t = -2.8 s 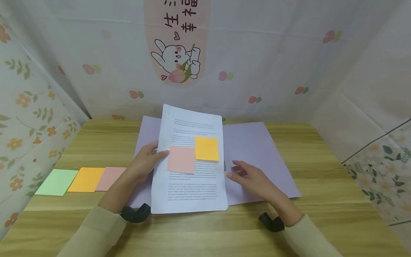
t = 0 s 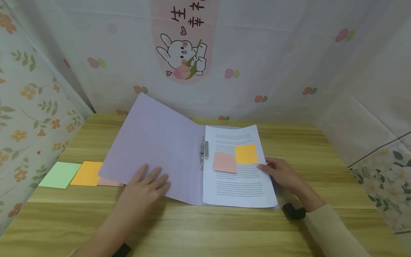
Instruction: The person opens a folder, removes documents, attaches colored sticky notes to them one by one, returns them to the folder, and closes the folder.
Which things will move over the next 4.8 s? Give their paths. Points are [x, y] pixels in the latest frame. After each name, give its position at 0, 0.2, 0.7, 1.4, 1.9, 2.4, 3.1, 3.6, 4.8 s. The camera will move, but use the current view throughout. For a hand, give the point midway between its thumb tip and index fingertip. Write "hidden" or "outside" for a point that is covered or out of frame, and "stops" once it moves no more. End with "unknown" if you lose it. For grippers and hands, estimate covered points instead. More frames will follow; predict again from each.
printed documents with pink and orange sticky notes: [236, 166] [236, 167] [234, 165] [228, 164] stops
left hand: [162, 187] [162, 187] [161, 187] [168, 191] [200, 188] [209, 196] [210, 198] [207, 193] [196, 138]
right hand: [261, 164] [261, 164] [241, 191] [236, 185] [236, 185] [235, 184] [234, 181] stops

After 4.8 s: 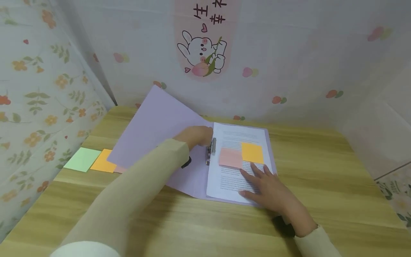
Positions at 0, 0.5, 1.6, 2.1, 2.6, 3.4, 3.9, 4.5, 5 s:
purple folder with metal clip: [198, 157] [199, 156] [200, 156] [200, 162] [200, 168] [200, 143] [199, 148] stops
left hand: [210, 136] [211, 138] [214, 137] [214, 140] [213, 148] [212, 155] [213, 161] [212, 171] [211, 173]

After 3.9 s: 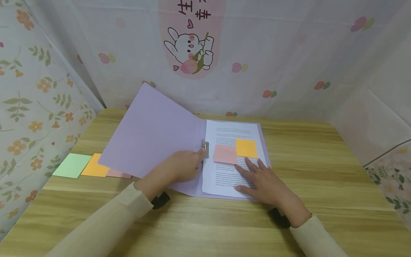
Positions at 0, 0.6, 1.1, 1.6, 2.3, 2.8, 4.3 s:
purple folder with metal clip: [191, 146] [192, 148] [192, 150] [191, 151] [193, 152] [193, 152] [198, 153]
left hand: [206, 159] [205, 169] [204, 171] [204, 170] [191, 165] [142, 139] [158, 118]

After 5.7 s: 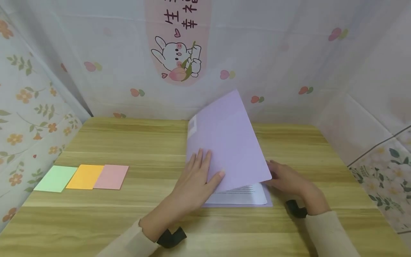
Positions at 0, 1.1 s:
purple folder with metal clip: [226, 151] [222, 164]
left hand: [218, 162] [212, 173]
right hand: [262, 174] [242, 184]

